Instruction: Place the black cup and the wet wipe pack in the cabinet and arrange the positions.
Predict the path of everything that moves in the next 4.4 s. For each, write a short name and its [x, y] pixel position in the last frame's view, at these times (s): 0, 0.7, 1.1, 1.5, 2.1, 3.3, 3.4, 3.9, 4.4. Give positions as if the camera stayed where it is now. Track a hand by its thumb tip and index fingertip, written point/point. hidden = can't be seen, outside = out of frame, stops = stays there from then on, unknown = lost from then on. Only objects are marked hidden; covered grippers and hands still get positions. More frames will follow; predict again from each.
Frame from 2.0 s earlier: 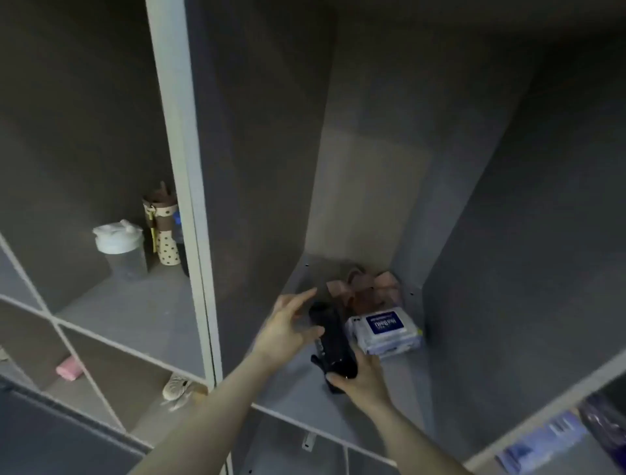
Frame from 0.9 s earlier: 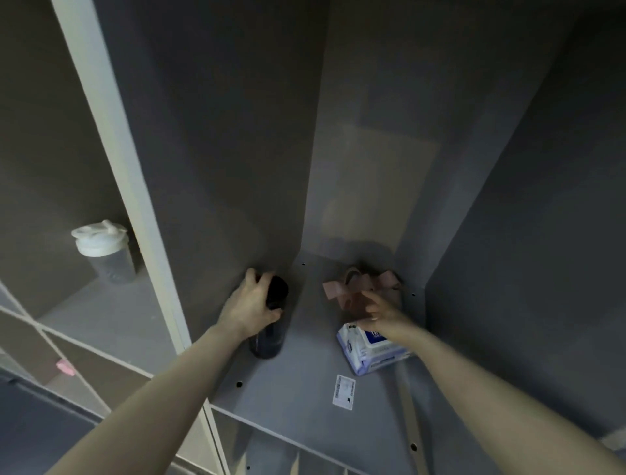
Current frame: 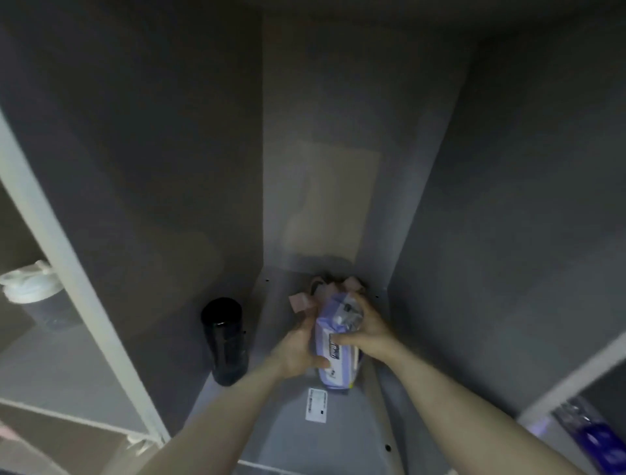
purple wet wipe pack: [338, 343] [371, 390] [370, 392] [380, 404] [408, 419] stops
purple wet wipe pack: [511, 435] [511, 435] [511, 435] [511, 435] [514, 441] [475, 421] [476, 420] [468, 416] [448, 413]
water bottle with purple label: [595, 438] [595, 438] [595, 438] [595, 438] [595, 438] outside outside outside outside
left hand: [331, 366]/[320, 310] [370, 411]/[372, 349] [374, 400]/[367, 334] [383, 388]/[377, 329] outside [563, 423]/[526, 371] [576, 426]/[527, 373] [553, 426]/[526, 380] [541, 446]/[505, 373]
right hand: [333, 344]/[339, 297] [386, 396]/[389, 347] [390, 390]/[396, 330] [386, 404]/[418, 352] outside [588, 447]/[598, 431] [594, 442]/[602, 426] [617, 457]/outside outside/[578, 472]

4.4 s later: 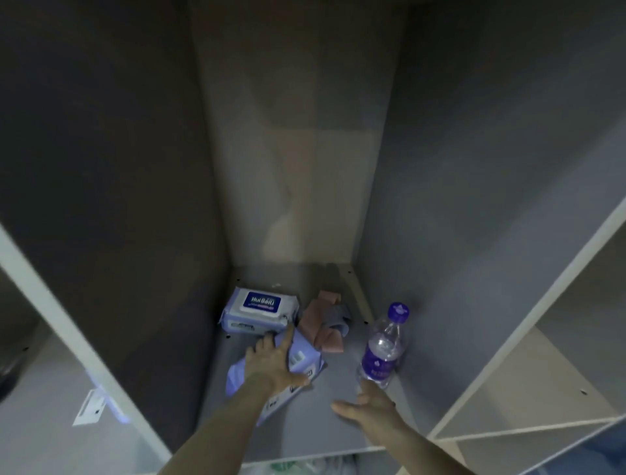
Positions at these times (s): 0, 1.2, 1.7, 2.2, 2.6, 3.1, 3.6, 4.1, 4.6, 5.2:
purple wet wipe pack: [277, 372] [229, 392] [230, 389] [231, 391] [229, 392] [227, 392] [220, 403] [204, 398] stops
purple wet wipe pack: [260, 310] [255, 312] [267, 334] [277, 393] [275, 390] [275, 385] [273, 387] [274, 380] stops
water bottle with purple label: [384, 348] [384, 348] [384, 348] [384, 348] [384, 348] [384, 348] [384, 348] [384, 348] [383, 387] [398, 383]
left hand: [308, 380]/[289, 322] [240, 391]/[235, 320] [227, 397]/[236, 337] [242, 402]/[233, 338] [242, 395]/[236, 344] [236, 393]/[244, 349] [241, 405]/[239, 338] [252, 432]/[228, 346] outside/[148, 395] [318, 399]/[294, 330]
right hand: [329, 415]/[343, 393] [266, 345]/[277, 289] [261, 330]/[270, 296] [272, 411]/[242, 337] [275, 406]/[264, 327] [273, 404]/[273, 324] [267, 411]/[277, 314] [248, 447]/[281, 332] [366, 345]/[386, 295] [397, 354]/[396, 331]

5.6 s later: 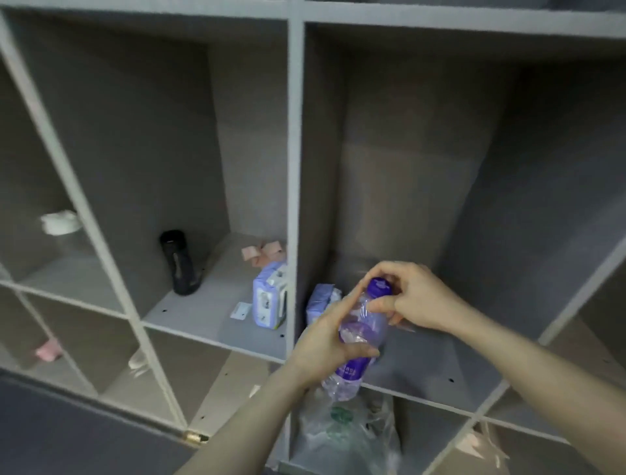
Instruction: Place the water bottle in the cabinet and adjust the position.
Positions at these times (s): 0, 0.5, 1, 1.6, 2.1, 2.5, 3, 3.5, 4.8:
purple wet wipe pack: [271, 295] [271, 295] [271, 295] [271, 295] [271, 295] [265, 293] [223, 343] [306, 346] [322, 311]
purple wet wipe pack: [322, 305] [322, 305] [322, 305] [322, 305] [322, 305] [322, 305] [322, 305] [322, 305] [348, 318]
purple wet wipe pack: [366, 321] [366, 321] [366, 321] [366, 321] [366, 321] [366, 321] [366, 321] [366, 321] [373, 333]
water bottle with purple label: [358, 340] [164, 301] [161, 278] [167, 288] [165, 276] stops
left hand: [377, 352]/[366, 281] [169, 297]/[153, 259] [163, 270]/[151, 252] [152, 275]/[163, 246] [173, 273]/[179, 242] [204, 295]/[217, 270] [206, 385]/[230, 318] [297, 387]/[304, 321] [333, 325]/[310, 308]
right hand: [369, 310]/[365, 294] [171, 280]/[174, 248] [185, 281]/[205, 261] [181, 270]/[185, 250] [205, 256]/[230, 237] [259, 279]/[284, 271] [216, 316]/[242, 310] [309, 302]/[314, 317] [343, 332]/[345, 294]

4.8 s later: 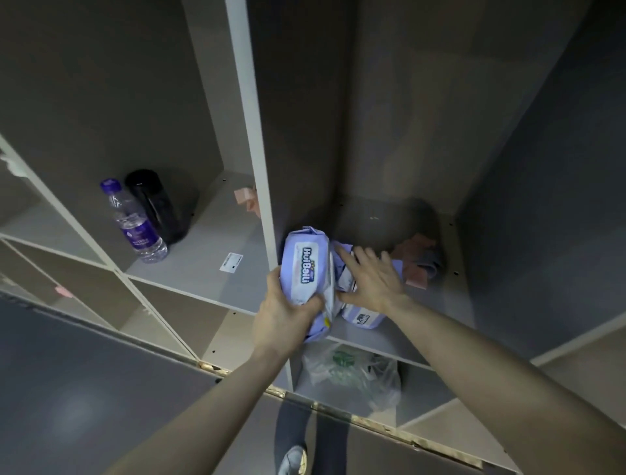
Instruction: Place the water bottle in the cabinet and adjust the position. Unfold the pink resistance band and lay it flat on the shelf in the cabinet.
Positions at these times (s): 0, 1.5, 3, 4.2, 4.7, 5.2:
purple wet wipe pack: [344, 279] [349, 291] [351, 289] [328, 266] hidden hidden
purple wet wipe pack: [374, 299] [432, 320] [387, 327] [351, 283] stops
left hand: [320, 297]/[293, 274] [316, 284]/[321, 267] [355, 276]/[347, 253] [161, 205]/[158, 182] [202, 208]/[203, 185] [224, 200]/[228, 185]
right hand: [339, 295]/[344, 249] [334, 294]/[357, 264] [395, 309]/[398, 317] [206, 225]/[221, 204] [237, 219]/[252, 178] [260, 204]/[266, 197]

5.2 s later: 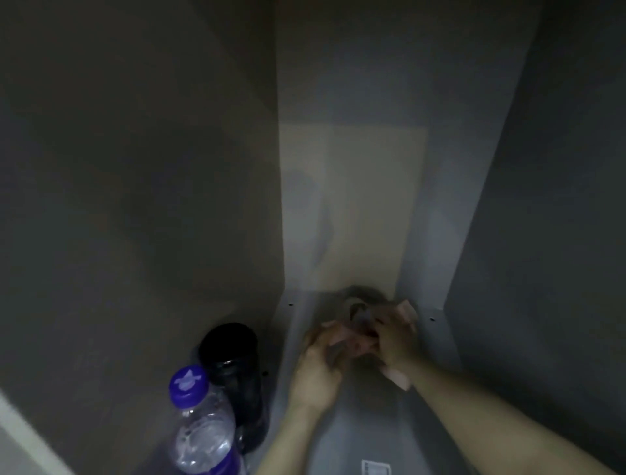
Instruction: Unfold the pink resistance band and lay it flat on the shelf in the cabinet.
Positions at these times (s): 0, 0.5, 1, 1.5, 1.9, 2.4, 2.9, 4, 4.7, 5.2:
pink resistance band: [372, 335] [405, 375] [464, 413] [492, 328] [453, 425] [394, 462] [377, 413] [383, 371] [361, 324] [373, 270]
pink resistance band: hidden hidden [422, 398] [378, 442] outside outside outside [576, 384] [530, 289] [524, 247]
blue resistance band: hidden [406, 409] outside outside hidden hidden hidden hidden hidden hidden
left hand: [345, 356]/[344, 326] [381, 428]/[355, 374] [423, 384]/[416, 389] [361, 455]/[364, 417] [478, 282]/[479, 300] [462, 267]/[449, 263] [384, 280]/[397, 284] [400, 247]/[430, 259] [401, 113]/[433, 123] [396, 117]/[398, 134]
right hand: [368, 344]/[369, 330] [415, 389]/[417, 365] [462, 363]/[449, 357] [520, 318]/[499, 285] [484, 268]/[441, 225] [466, 273]/[413, 262] [379, 206]/[363, 220] [450, 240]/[415, 236] [469, 173]/[445, 141] [458, 112]/[420, 140]

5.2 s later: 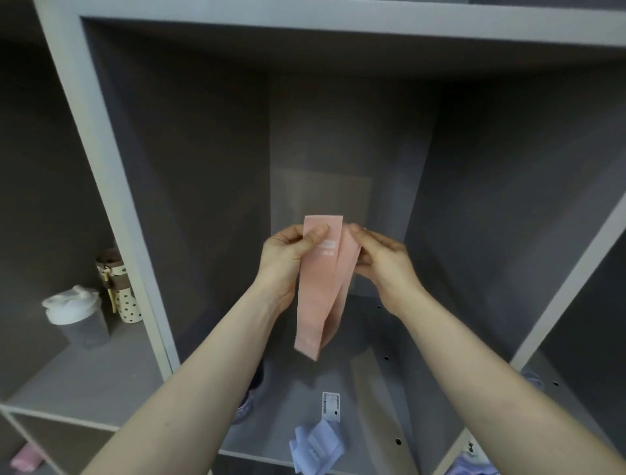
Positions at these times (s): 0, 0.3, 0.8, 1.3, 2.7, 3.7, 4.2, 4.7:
pink resistance band: [317, 284] [316, 299] [321, 290] [302, 302] [379, 381] outside [596, 309] [553, 299]
pink resistance band: [341, 284] [330, 312] [326, 303] [301, 309] [407, 416] outside outside [595, 304]
bundle of pink and gray bands: [529, 385] [529, 385] [529, 385] [529, 385] [529, 385] [529, 385] [528, 374] [513, 361]
left hand: [325, 229]/[327, 232] [337, 234]/[338, 239] [337, 230]/[334, 236] [297, 246]/[304, 247] [394, 294]/[390, 293] outside [613, 253]/[586, 252] [563, 259]/[546, 257]
right hand: [349, 226]/[340, 228] [348, 228]/[334, 225] [337, 218]/[320, 231] [333, 272]/[327, 266] [395, 288]/[393, 272] outside [570, 390]/[551, 375] [520, 371]/[527, 375]

